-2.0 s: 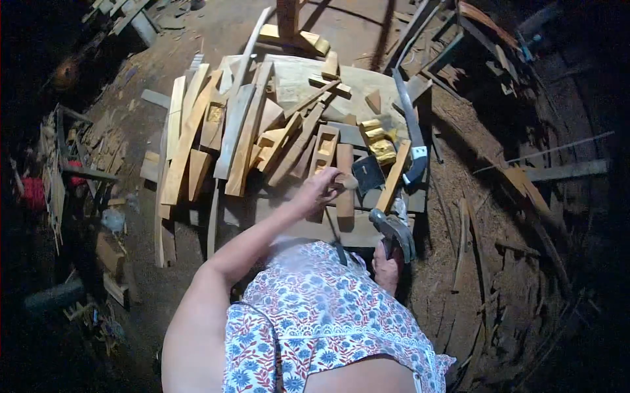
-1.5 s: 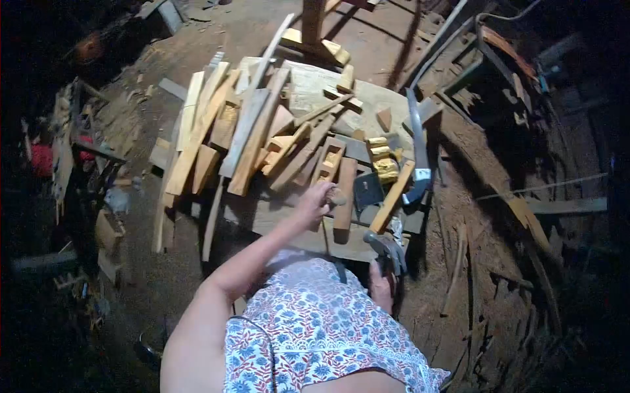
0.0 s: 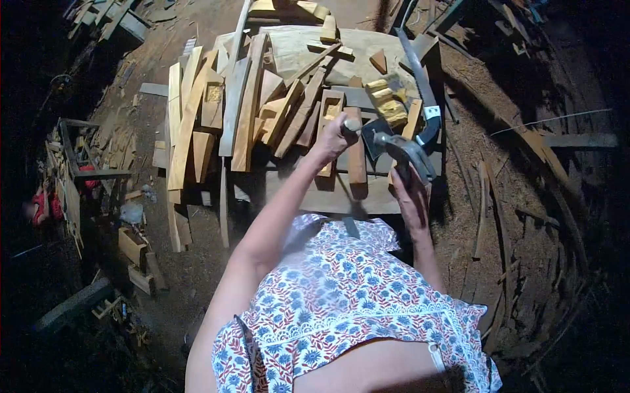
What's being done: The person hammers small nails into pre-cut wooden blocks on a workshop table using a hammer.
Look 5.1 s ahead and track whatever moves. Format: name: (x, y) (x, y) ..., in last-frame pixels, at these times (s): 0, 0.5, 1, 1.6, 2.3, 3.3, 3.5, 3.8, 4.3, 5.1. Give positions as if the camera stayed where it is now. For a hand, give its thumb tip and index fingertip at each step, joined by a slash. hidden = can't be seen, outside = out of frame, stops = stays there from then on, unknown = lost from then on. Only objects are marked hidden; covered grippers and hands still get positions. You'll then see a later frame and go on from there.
steel claw hammer: (404, 154) (419, 135) (417, 152) (429, 180) (356, 181) (406, 179) (406, 185) (400, 188) (364, 201) (415, 176)
wooden-handled chisel: (348, 128) (353, 136) (317, 125) (308, 142) (319, 158) (307, 172) (317, 174) (332, 176) (332, 171) (320, 167)
left hand: (359, 134)/(350, 126) (365, 145)/(360, 128) (331, 128)/(319, 119) (322, 142)/(314, 137) (330, 164)/(322, 150) (319, 168)/(314, 161) (326, 172)/(319, 165) (343, 173)/(334, 165) (340, 173)/(333, 162) (330, 163)/(321, 153)
right hand: (392, 176)/(397, 164) (402, 159)/(402, 151) (408, 172)/(408, 159) (422, 196)/(423, 188) (363, 200)/(361, 180) (404, 216)/(399, 202) (403, 215)/(399, 206) (396, 209)/(397, 196) (369, 213)/(371, 196) (408, 192)/(408, 180)

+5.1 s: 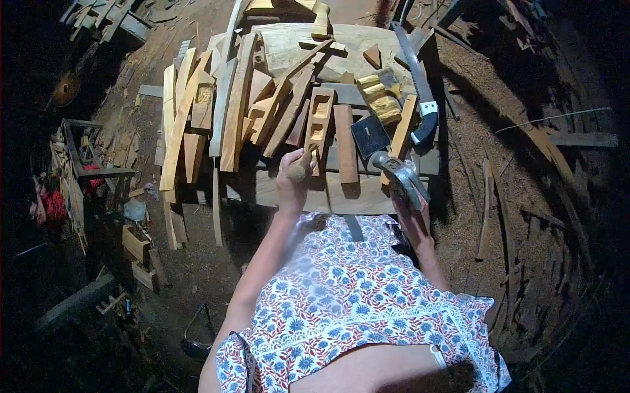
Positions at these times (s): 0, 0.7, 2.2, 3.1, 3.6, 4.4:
steel claw hammer: (401, 177) (368, 141) (405, 149) (389, 148) (345, 145) (387, 137)
wooden-handled chisel: (301, 167) (321, 128) (301, 134) (308, 137) (312, 142) (303, 133)
left hand: (312, 164)/(303, 153) (328, 140)/(322, 130) (302, 133)/(298, 127) (315, 143)/(308, 131) (320, 149)/(317, 137) (314, 141)/(307, 130)
right hand: (392, 194)/(394, 181) (358, 165)/(363, 144) (392, 171)/(397, 155) (382, 174)/(388, 153) (345, 172)/(349, 148) (375, 172)/(378, 155)

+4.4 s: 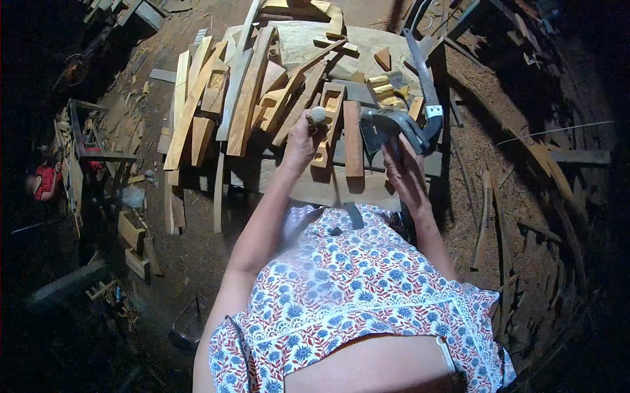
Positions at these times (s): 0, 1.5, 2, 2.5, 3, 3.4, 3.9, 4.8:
steel claw hammer: (396, 128) (408, 135) (400, 163) (344, 169) (377, 207) (395, 203) (401, 193) (375, 195)
wooden-handled chisel: (316, 119) (317, 119) (325, 142) (319, 139) (307, 171) (331, 163) (344, 157) (343, 156)
left hand: (326, 128)/(320, 116) (325, 130)/(323, 115) (326, 148)/(325, 133) (321, 147)/(325, 131) (303, 175)/(315, 162) (332, 172)/(340, 157) (344, 169)/(350, 146) (344, 167)/(350, 146)
right hand: (383, 160)/(387, 145) (393, 165)/(397, 151) (378, 186)/(383, 170) (337, 185)/(342, 172) (356, 217)/(361, 216) (370, 212)/(371, 214) (381, 202)/(377, 207) (358, 204)/(358, 206)

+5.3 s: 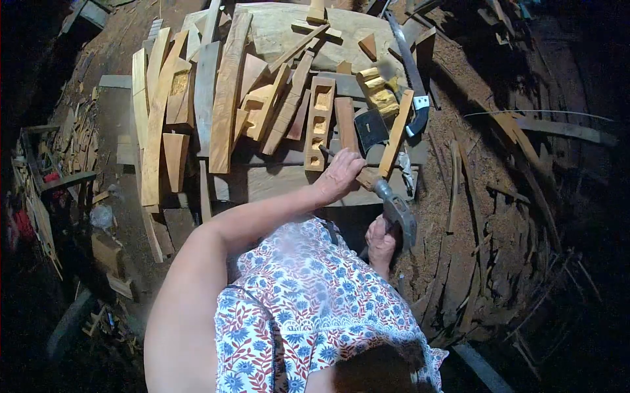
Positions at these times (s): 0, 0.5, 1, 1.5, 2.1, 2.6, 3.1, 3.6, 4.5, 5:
steel claw hammer: (398, 210) (405, 216) (418, 225) (397, 215) (416, 228) (392, 218) (403, 219) (400, 220) (402, 212) (395, 180)
wooden-handled chisel: (355, 171) (357, 173) (356, 173) (356, 174) (355, 178) (349, 177) (360, 173) (352, 157) (346, 148) (346, 147)
left hand: (353, 180)/(363, 162) (354, 181)/(365, 164) (353, 177)/(362, 164) (353, 177)/(363, 165) (352, 180)/(363, 168) (352, 181)/(360, 172) (354, 179)/(367, 162) (350, 164)/(355, 148) (345, 157)/(346, 138) (344, 154)/(345, 136)
right hand: (376, 221)/(374, 221) (384, 223)/(378, 226) (389, 225)/(386, 230) (378, 220)/(373, 228) (392, 229)/(381, 232) (379, 225)/(371, 238) (389, 225)/(381, 234) (384, 226)/(379, 238) (385, 218)/(378, 233) (379, 196)/(369, 198)

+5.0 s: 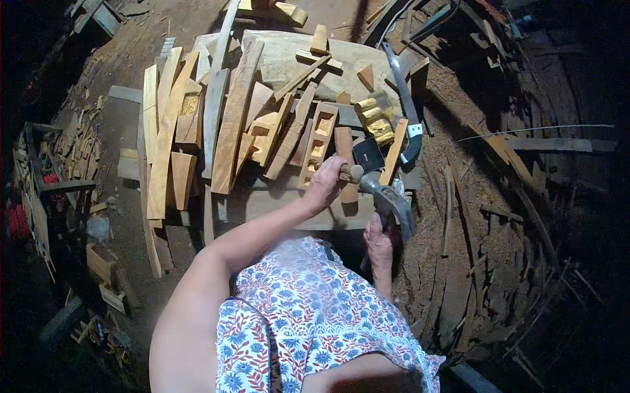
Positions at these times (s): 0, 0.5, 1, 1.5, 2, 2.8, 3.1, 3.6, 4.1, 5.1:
steel claw hammer: (390, 202) (390, 203) (390, 229) (382, 234) (379, 234) (426, 191) (385, 150) (392, 152) (401, 186) (379, 150)
wooden-handled chisel: (345, 173) (332, 158) (320, 111) (322, 125) (334, 100) (354, 125) (344, 126) (335, 100) (332, 103) (339, 126)
left hand: (344, 180)/(345, 163) (336, 165)/(336, 147) (334, 124)/(328, 116) (330, 141)/(327, 122) (332, 116)/(337, 99) (351, 134)/(356, 121) (343, 133)/(351, 117) (331, 111)/(335, 100) (325, 116)/(332, 100) (334, 136)/(346, 123)
right hand: (375, 217)/(366, 219) (370, 221)/(364, 233) (376, 236)/(371, 250) (366, 242)/(367, 253) (365, 241)/(365, 251) (401, 204)/(396, 193) (372, 164)/(373, 157) (370, 171)/(367, 166) (386, 193)/(382, 208) (360, 167)/(362, 156)

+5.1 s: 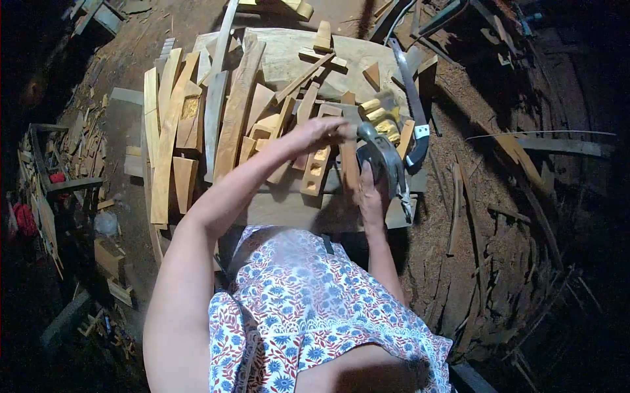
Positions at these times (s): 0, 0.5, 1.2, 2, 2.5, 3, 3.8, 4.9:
steel claw hammer: (382, 157) (393, 204) (360, 157) (367, 156) (379, 173) (378, 189) (383, 205) (376, 246)
wooden-handled chisel: (341, 132) (311, 130) (334, 129) (336, 129) (340, 138) (327, 181) (326, 131) (293, 130)
left hand: (335, 142)/(348, 128) (314, 139)/(321, 122) (337, 141)/(346, 122) (341, 141)/(348, 122) (338, 148)/(345, 129) (319, 177)/(337, 169) (326, 142)/(329, 121) (308, 143)/(306, 126)
right hand: (361, 175)/(364, 163) (372, 219)/(370, 224) (352, 175)/(357, 167) (355, 171)/(359, 159) (361, 183)/(367, 173) (353, 212)/(365, 193) (367, 220)/(359, 231) (364, 256)/(368, 253)

